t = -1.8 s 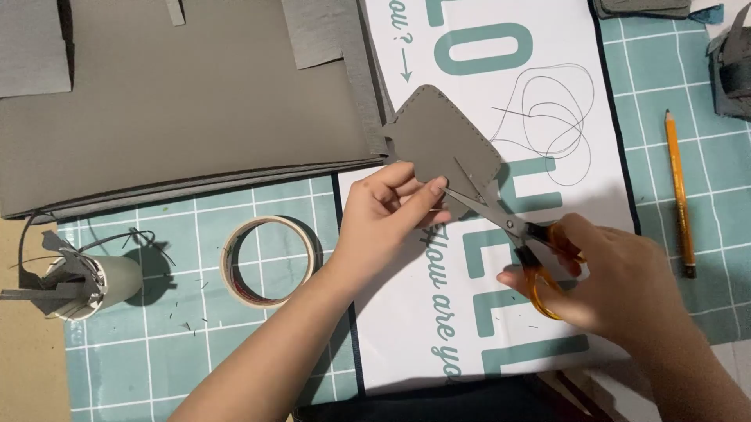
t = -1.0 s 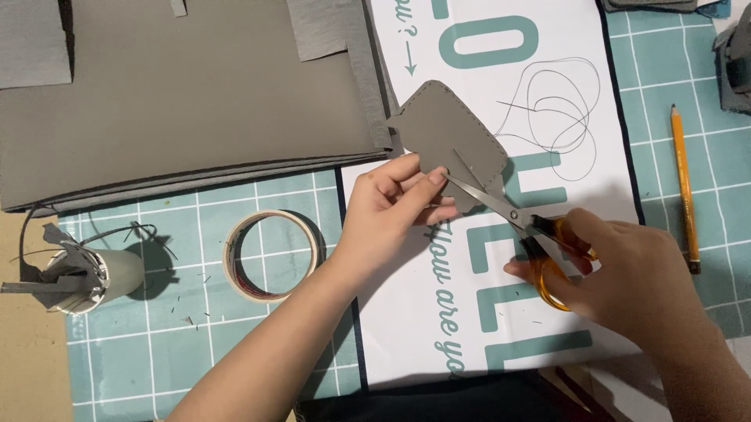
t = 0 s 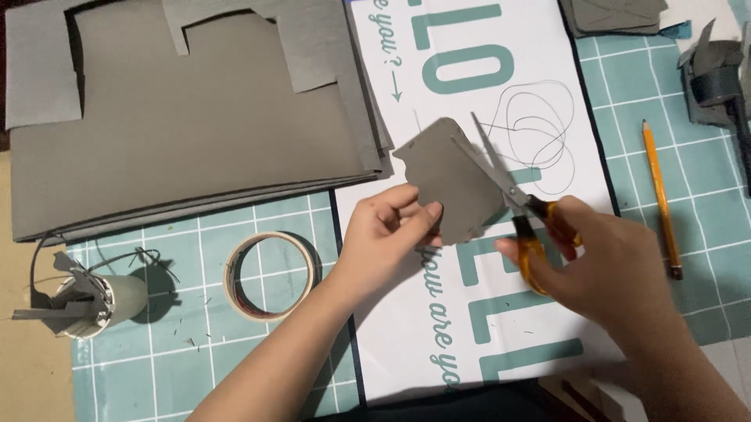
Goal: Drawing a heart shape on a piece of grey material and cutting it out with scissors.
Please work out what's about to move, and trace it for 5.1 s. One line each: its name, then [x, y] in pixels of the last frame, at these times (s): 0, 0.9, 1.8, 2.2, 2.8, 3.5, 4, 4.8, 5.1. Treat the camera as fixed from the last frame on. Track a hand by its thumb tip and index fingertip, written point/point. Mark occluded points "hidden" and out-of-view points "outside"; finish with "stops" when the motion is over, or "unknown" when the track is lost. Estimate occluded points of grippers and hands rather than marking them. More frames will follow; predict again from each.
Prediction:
grey stitched pouch with scalloped edge: [452, 179] [461, 194] [435, 170] [449, 203] [434, 207] [558, 222] [673, 146] [644, 179] [542, 175]
orange-handled scissors: [522, 205] [519, 190] [558, 223] [558, 247] [658, 206] [650, 218] stops
needle with black thread: [532, 129] [532, 129] [532, 129] [532, 129] [532, 129] [532, 129] [536, 133] [545, 119] [564, 125]
left hand: [437, 207]/[392, 226] [448, 223]/[451, 214] [420, 195]/[430, 181] [385, 212]/[453, 190] [426, 208]/[440, 203] [479, 244]/[514, 197] [517, 157]/[496, 129] [502, 101]/[514, 107] [539, 99]/[533, 109]
right hand: [501, 253]/[564, 254] [499, 236]/[576, 240] [573, 266]/[604, 239] [588, 285]/[607, 248] [655, 242]/[678, 255] [615, 222]/[604, 233] [649, 199]/[643, 180] [616, 207]/[640, 213] [572, 209]/[561, 178]

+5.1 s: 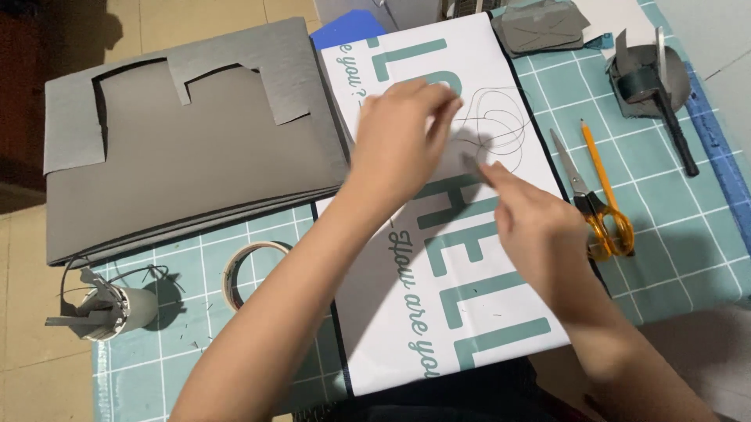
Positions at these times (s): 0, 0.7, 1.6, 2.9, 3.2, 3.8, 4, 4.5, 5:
grey stitched pouch with scalloped edge: [475, 168] [398, 176] [523, 244] [446, 235] [497, 289] [413, 218] [375, 238] [247, 274] [180, 312]
roll of white tape: [256, 277] [256, 277] [256, 277] [230, 269] [203, 285] [179, 291] [148, 299] [74, 321] [60, 345]
left hand: [453, 105]/[454, 114] [282, 315]/[304, 310] [280, 318]/[299, 315] [267, 299]/[254, 295] [234, 310]/[225, 313] [203, 320]/[198, 323] [180, 329]/[164, 330] [114, 353]/[88, 356] [102, 375]/[71, 378]
right hand: [506, 194]/[487, 167] [454, 192]/[406, 168] [535, 280]/[522, 227] [462, 280]/[442, 229] [490, 324]/[490, 263] [412, 259]/[409, 202] [388, 273]/[368, 229] [264, 316]/[241, 272] [215, 361]/[189, 293]

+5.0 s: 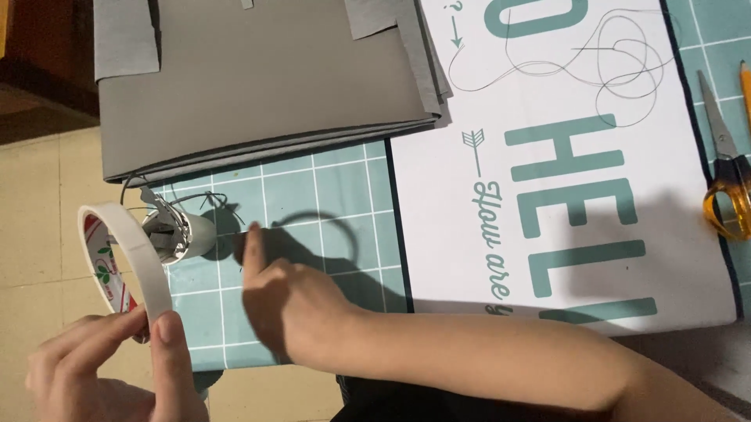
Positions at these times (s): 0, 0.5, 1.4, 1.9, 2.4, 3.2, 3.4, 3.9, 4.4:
grey stitched pouch with scalloped edge: [242, 249] [256, 246] [513, 180] [529, 134] [517, 83] [523, 96] [528, 87] stops
roll of white tape: [123, 270] [110, 283] [341, 209] [352, 199] stops
left hand: [169, 307]/[137, 306] [154, 311]/[124, 315] [365, 247]/[358, 243] [511, 145]/[488, 152] [501, 93]/[485, 74] [473, 101]/[468, 104] [476, 99]/[463, 101] [476, 95]/[470, 96] [479, 94]/[473, 95]
right hand: [278, 304]/[250, 228] [296, 277]/[270, 218] [526, 194]/[519, 196] [539, 152]/[529, 116] [561, 88]/[553, 87] [571, 78]/[572, 70] [601, 72]/[593, 61] outside outside

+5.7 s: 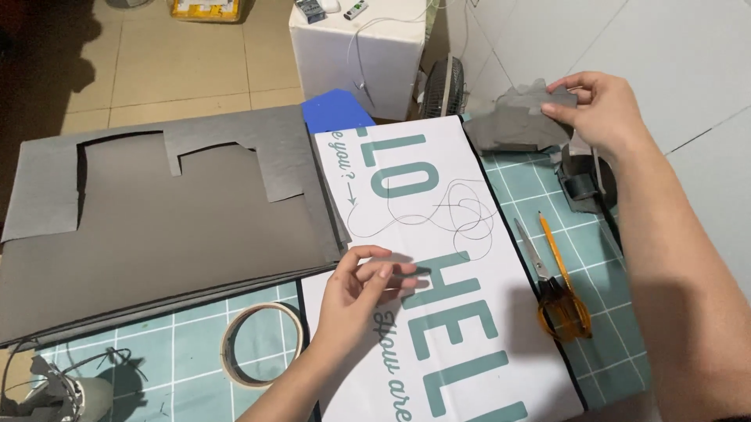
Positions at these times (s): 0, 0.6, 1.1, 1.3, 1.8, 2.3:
grey stitched pouch with scalloped edge: [397, 267] [395, 271] [391, 274] [389, 272] [405, 205] hidden
grey pouch with crossed lines: [530, 117] [527, 131] [516, 144] [510, 157] stops
large folded grey sheet: [170, 220] [170, 220] [170, 220] [170, 220] [170, 220] [187, 217]
left hand: [387, 267]/[391, 261] [383, 265]/[391, 269] [386, 270]/[393, 272] [386, 272]/[394, 274] [153, 312]/[134, 296] outside/[13, 279]
right hand: [544, 108]/[549, 91] [540, 121]/[554, 113] [519, 135]/[537, 135] [531, 123]/[547, 106] [388, 208]/[383, 192] [293, 220]/[338, 221]

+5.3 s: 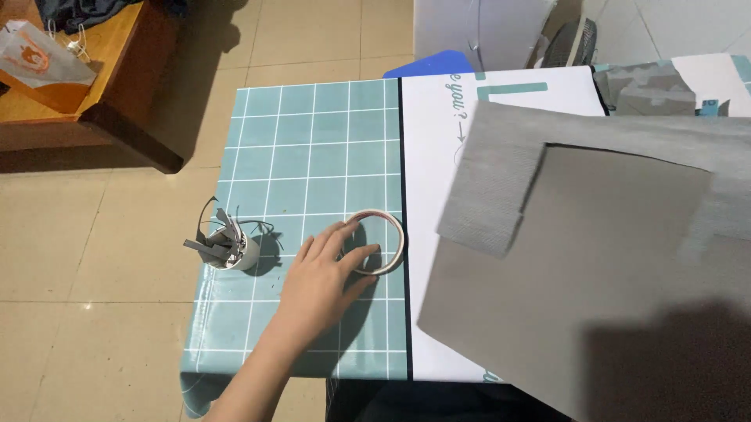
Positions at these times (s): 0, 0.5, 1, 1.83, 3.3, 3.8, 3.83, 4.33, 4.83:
roll of white tape: [373, 241] [333, 149] [325, 147] stops
large folded grey sheet: hidden hidden [564, 239] [491, 257] [627, 231] [645, 217] [644, 218] [511, 246] [479, 253]
left hand: [364, 279]/[375, 248] [350, 177]/[351, 166] [415, 274]/[335, 139] [327, 222]/[342, 147] [460, 68]/[440, 35] [525, 86]/[499, 22] [524, 68]/outside [485, 158]/[467, 140] [496, 177]/[496, 142]

